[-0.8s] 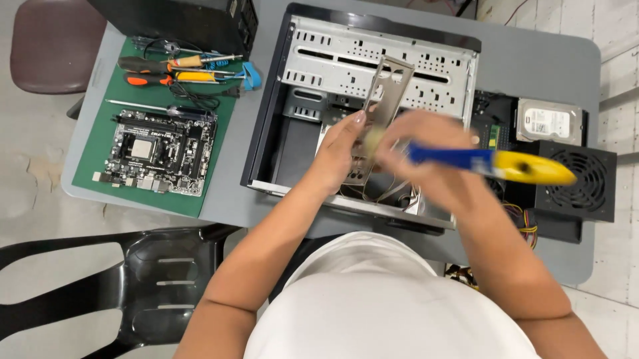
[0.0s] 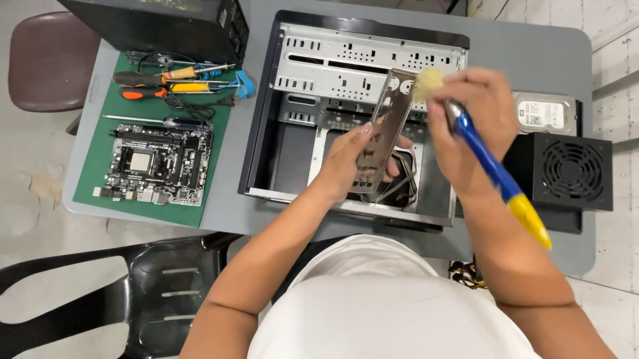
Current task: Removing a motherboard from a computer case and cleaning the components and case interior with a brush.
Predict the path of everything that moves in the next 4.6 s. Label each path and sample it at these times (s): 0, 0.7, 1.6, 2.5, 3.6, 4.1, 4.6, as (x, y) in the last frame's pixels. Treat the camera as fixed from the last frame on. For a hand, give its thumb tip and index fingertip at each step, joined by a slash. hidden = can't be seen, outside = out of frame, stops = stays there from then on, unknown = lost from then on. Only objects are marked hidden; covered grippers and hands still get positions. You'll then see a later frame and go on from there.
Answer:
silver metal I/O shield plate: (383, 132) (362, 115) (348, 140) (359, 155) (308, 133) (244, 129) (211, 118)
brush with blue and yellow handle: (484, 158) (504, 121) (499, 184) (431, 188) (360, 213) (279, 203) (221, 177)
left hand: (367, 121)/(396, 133) (349, 105)/(369, 106) (372, 141)/(361, 124) (358, 115)/(391, 155) (284, 105)/(319, 102) (218, 102)/(257, 100) (193, 90)/(235, 92)
right hand: (420, 111)/(419, 112) (403, 111)/(402, 97) (419, 143)/(412, 123) (381, 137)/(376, 128) (323, 196)/(321, 192) (235, 191)/(237, 186) (199, 174)/(205, 170)

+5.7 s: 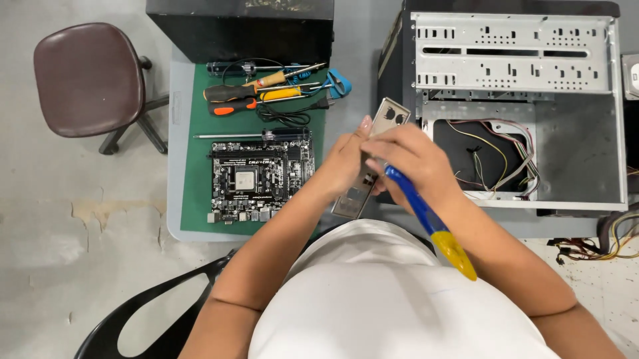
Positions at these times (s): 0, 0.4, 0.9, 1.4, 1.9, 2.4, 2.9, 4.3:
silver metal I/O shield plate: (367, 165) (358, 183) (168, 153) (199, 178) (207, 185) stops
brush with blue and yellow handle: (419, 207) (423, 182) (482, 178) (510, 183) outside (619, 192) stops
left hand: (373, 118)/(395, 161) (361, 135)/(384, 182) (186, 156)/(165, 151) (202, 175)/(187, 167) (324, 123)/(332, 113) (461, 146)/(427, 123) (429, 160)/(410, 120) (486, 87)/(457, 83)
right hand: (376, 151)/(371, 142) (377, 143)/(368, 135) (410, 153)/(407, 145) (443, 159)/(443, 152) (598, 160)/(568, 164) (587, 180)/(570, 167) (592, 185)/(566, 174) (586, 184)/(561, 171)

